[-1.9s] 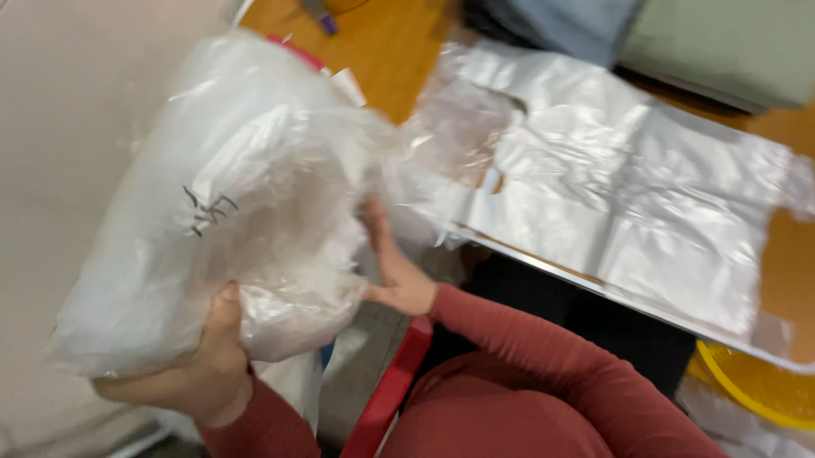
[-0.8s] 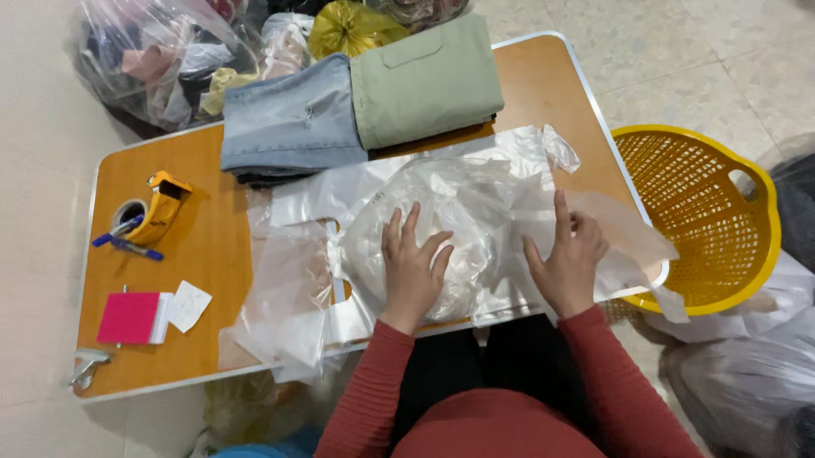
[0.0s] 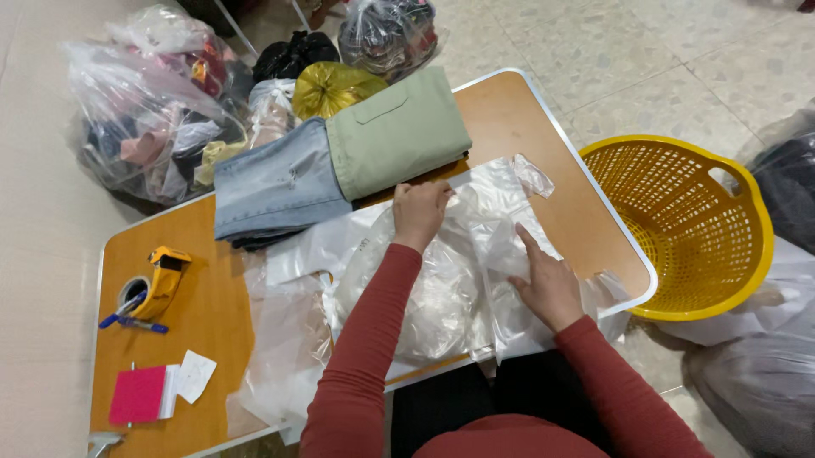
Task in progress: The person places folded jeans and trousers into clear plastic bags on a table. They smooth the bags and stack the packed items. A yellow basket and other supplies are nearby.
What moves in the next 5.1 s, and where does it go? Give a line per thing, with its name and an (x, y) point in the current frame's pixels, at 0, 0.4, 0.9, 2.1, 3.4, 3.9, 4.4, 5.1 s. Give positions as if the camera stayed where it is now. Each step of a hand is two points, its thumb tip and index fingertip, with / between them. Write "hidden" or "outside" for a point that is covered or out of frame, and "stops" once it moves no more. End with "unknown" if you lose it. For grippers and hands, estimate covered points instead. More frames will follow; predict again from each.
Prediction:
clear crinkled plastic wrapper bag: (414, 274) (394, 279) (255, 322) (195, 338) stops
bundle of white plastic bags: (418, 290) (399, 299) (277, 336) (196, 355) stops
translucent plastic carrier bag: (535, 286) (539, 273) (515, 269) (459, 307) (435, 279) (413, 283) (410, 283) (394, 267)
left hand: (451, 191)/(446, 191) (376, 181)/(377, 181) (126, 268)/(99, 261) (397, 317)/(374, 288) (323, 276)/(322, 264) (351, 327)/(307, 308) (323, 308)/(308, 305) (407, 309)/(379, 282)
right hand: (512, 282)/(520, 231) (542, 272)/(546, 258) (527, 266)/(545, 260) (491, 302)/(470, 276) (534, 242)/(572, 195) (531, 272)/(529, 239) (537, 240)/(527, 206) (478, 292)/(485, 258)

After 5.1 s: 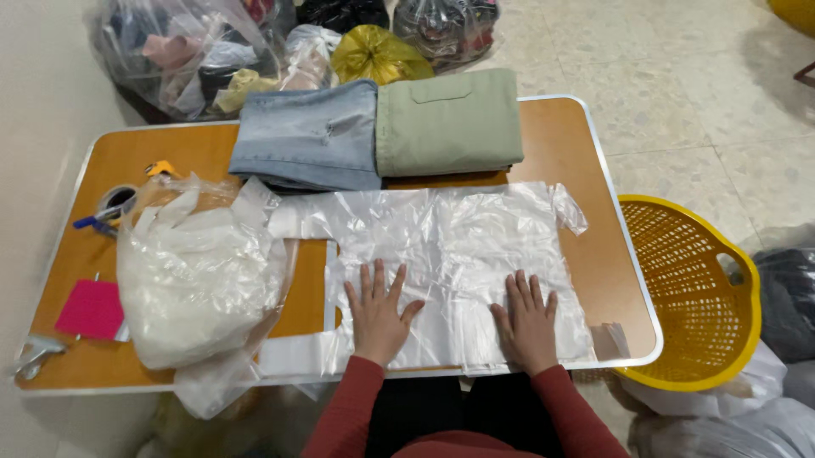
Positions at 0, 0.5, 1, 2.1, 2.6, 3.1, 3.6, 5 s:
clear crinkled plastic wrapper bag: (204, 267) (204, 267) (169, 246) (171, 261) (155, 255) (172, 264) (181, 270) (160, 215)
bundle of white plastic bags: (201, 286) (201, 286) (170, 263) (172, 269) (158, 259) (168, 253) (162, 246) (183, 215)
left hand: (422, 299)/(403, 263) (410, 285)/(393, 253) (239, 254)/(189, 244) (236, 348)/(227, 312) (232, 317)/(230, 311) (198, 335)/(199, 330) (145, 319)/(134, 306) (234, 253)/(184, 223)
right hand: (496, 306)/(514, 275) (456, 278)/(475, 244) (433, 282)/(450, 251) (268, 310)/(252, 299) (243, 304)/(202, 277) (246, 269)/(209, 260) (258, 224)/(229, 209) (243, 241)/(238, 193)

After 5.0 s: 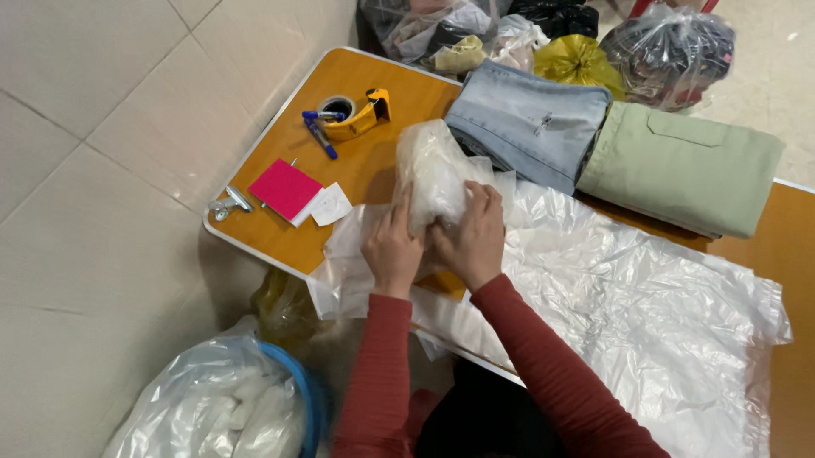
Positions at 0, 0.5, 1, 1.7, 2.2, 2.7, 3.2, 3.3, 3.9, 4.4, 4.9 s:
clear crinkled plastic wrapper bag: (430, 178) (443, 186) (336, 156) (372, 180) stops
bundle of white plastic bags: (436, 184) (471, 208) (517, 207) (580, 309) (579, 323) (584, 324) (605, 324) (648, 328) (613, 338) (595, 340) (597, 333)
left hand: (422, 229)/(408, 188) (399, 225)/(396, 220) (295, 175)/(300, 173) (524, 335)/(531, 338) (518, 358)/(518, 339) (526, 355)/(527, 337) (538, 346)/(527, 322) (526, 337)/(520, 312) (498, 327)/(482, 297) (508, 326)/(489, 301) (515, 326)/(497, 293)
right hand: (440, 224)/(467, 182) (499, 199)/(500, 186) (566, 225)/(568, 205) (563, 388)/(569, 364) (610, 390)/(605, 375) (578, 402)/(602, 340) (716, 378)/(710, 369) (770, 408)/(776, 393) (706, 425)/(799, 439) (584, 339)/(611, 280) (601, 333)/(622, 289)

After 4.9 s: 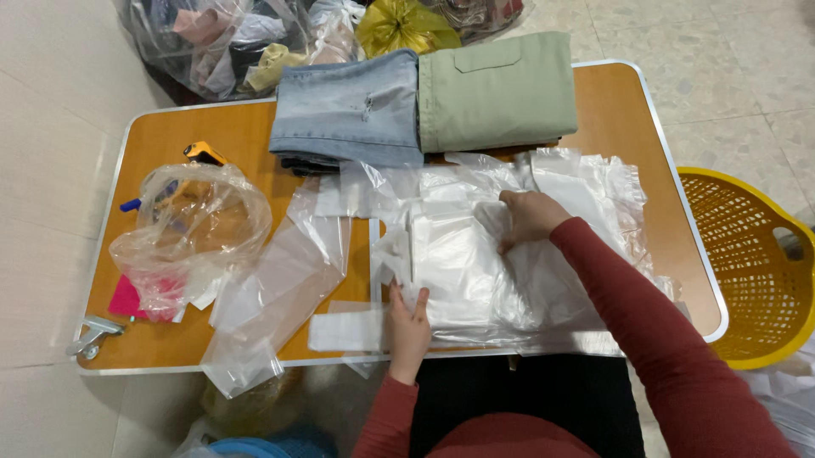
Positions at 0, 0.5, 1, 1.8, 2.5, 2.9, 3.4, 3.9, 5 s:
bundle of white plastic bags: (497, 254) (498, 246) (499, 287) (495, 307) (493, 303) (503, 303) (518, 255) (483, 254) (488, 257)
left hand: (427, 288)/(401, 266) (416, 249)/(377, 217) (378, 286)/(364, 283) (414, 325)/(393, 314) (423, 323)/(404, 312) (420, 322)/(404, 307) (427, 178)/(427, 157) (499, 252)/(507, 217) (489, 278)/(466, 242)
right hand: (502, 252)/(503, 204) (562, 293)/(548, 284) (496, 390)/(487, 383) (505, 302)/(494, 288) (507, 224)/(503, 206) (544, 226)/(527, 202) (633, 245)/(634, 228) (577, 245)/(605, 239) (598, 229)/(623, 208)

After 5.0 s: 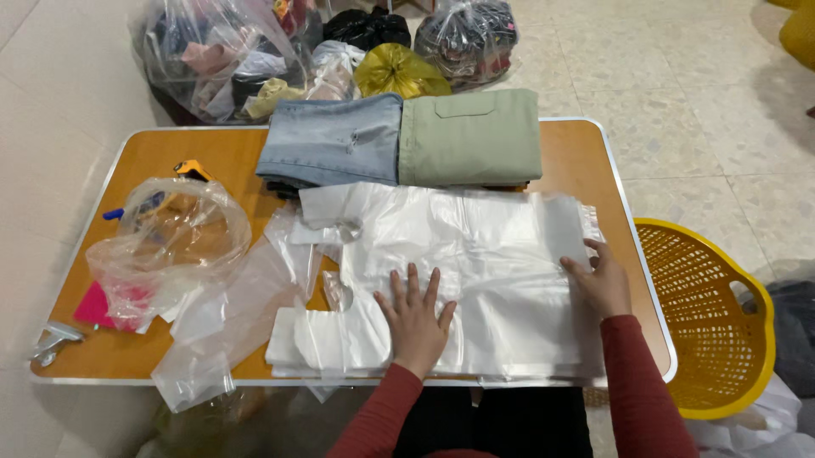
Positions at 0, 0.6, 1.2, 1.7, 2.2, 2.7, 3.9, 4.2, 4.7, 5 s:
bundle of white plastic bags: (458, 282) (443, 269) (439, 274) (424, 285) stops
translucent plastic carrier bag: hidden hidden hidden hidden (331, 229) (332, 232) (292, 233) (227, 259) (403, 251) (428, 257)
left hand: (456, 302)/(436, 266) (439, 284)/(420, 257) (408, 254)/(409, 229) (353, 236)/(328, 220) (327, 256)/(330, 257) (344, 257)/(341, 243) (211, 223)/(200, 218) (94, 269)/(79, 265) (538, 315)/(544, 307) (476, 328)/(496, 324)
right hand: (563, 261)/(588, 243) (487, 291)/(494, 260) (483, 293)/(491, 261) (485, 287)/(492, 256) (485, 286)/(491, 256) (484, 288)/(489, 256) (481, 291)/(491, 260) (478, 291)/(491, 257) (501, 276)/(499, 241) (518, 296)/(508, 264)

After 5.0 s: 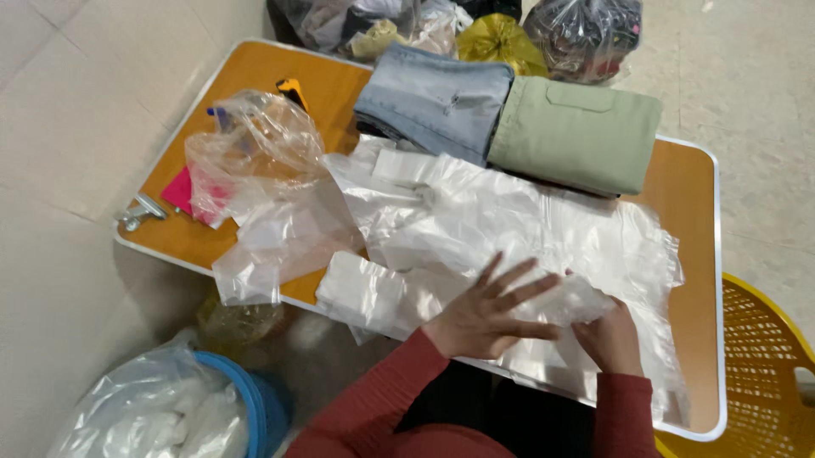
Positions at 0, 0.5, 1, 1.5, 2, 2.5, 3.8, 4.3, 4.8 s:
translucent plastic carrier bag: (497, 248) (500, 274) (536, 283) (553, 299) (566, 289) (522, 296) (539, 265) (541, 285) (541, 285)
translucent plastic carrier bag: (363, 201) (363, 201) (363, 201) (363, 201) (363, 201) (363, 201) (363, 201) (366, 186) (511, 130)
left hand: (528, 332)/(563, 334) (419, 219)/(433, 201) (434, 247)/(464, 214) (501, 293)/(506, 238) (432, 227)/(444, 214) (457, 277)/(430, 244) (421, 176)/(411, 156) (350, 167)/(333, 174) (519, 219)/(540, 194)
right hand: (572, 317)/(572, 281) (598, 304)/(569, 286) (595, 345)/(603, 320) (577, 351)/(603, 330) (636, 371)/(680, 356) (566, 361)/(559, 356) (567, 329)/(598, 313) (521, 321)/(544, 294) (535, 318)/(570, 295)

